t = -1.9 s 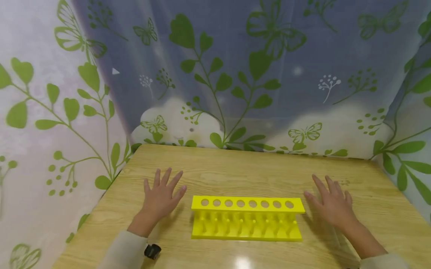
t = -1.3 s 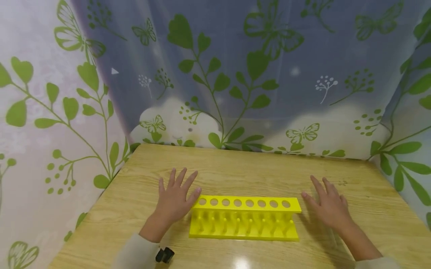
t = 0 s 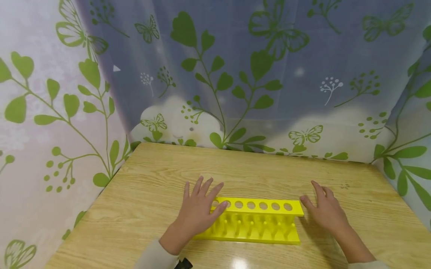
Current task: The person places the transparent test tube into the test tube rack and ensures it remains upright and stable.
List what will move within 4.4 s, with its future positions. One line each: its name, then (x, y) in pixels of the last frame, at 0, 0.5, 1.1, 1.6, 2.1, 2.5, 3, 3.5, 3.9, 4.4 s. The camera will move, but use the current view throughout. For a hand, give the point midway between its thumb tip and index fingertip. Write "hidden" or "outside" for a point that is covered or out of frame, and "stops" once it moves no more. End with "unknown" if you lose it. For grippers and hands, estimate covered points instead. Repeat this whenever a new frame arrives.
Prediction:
transparent test tube: (327, 224) (327, 224) (327, 224) (327, 224) (327, 224) (326, 223) (326, 222) (322, 207) (319, 201) (314, 193)
right hand: (302, 185) (303, 189) (305, 191) (312, 195) (312, 199) (312, 201) (312, 200) (308, 186) (306, 183) (302, 179)

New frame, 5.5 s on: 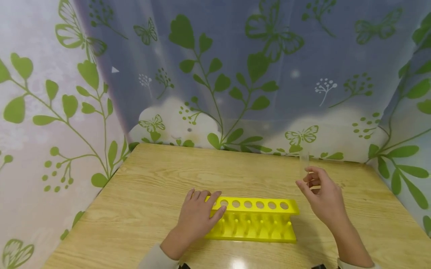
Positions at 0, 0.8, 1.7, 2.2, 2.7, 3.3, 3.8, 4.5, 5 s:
transparent test tube: (305, 187) (305, 184) (304, 181) (301, 181) (300, 180) (300, 179) (300, 179) (299, 180) (298, 183)

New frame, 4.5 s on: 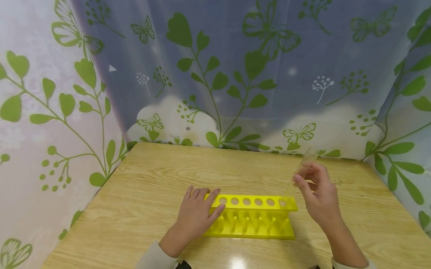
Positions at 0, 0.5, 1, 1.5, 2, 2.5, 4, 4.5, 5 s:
transparent test tube: (297, 177) (296, 180) (295, 182) (294, 183) (294, 184) (292, 183) (288, 186) (287, 189) (285, 191)
right hand: (295, 169) (295, 170) (294, 171) (292, 171) (293, 170) (290, 171) (286, 172) (285, 172) (285, 177)

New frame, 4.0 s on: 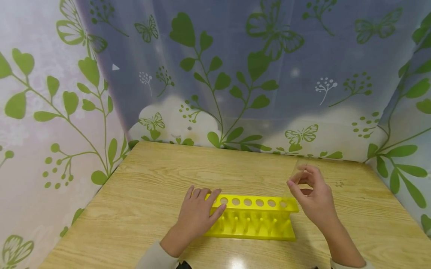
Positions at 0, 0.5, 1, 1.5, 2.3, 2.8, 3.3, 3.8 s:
transparent test tube: (290, 188) (289, 190) (287, 192) (287, 193) (286, 197) stops

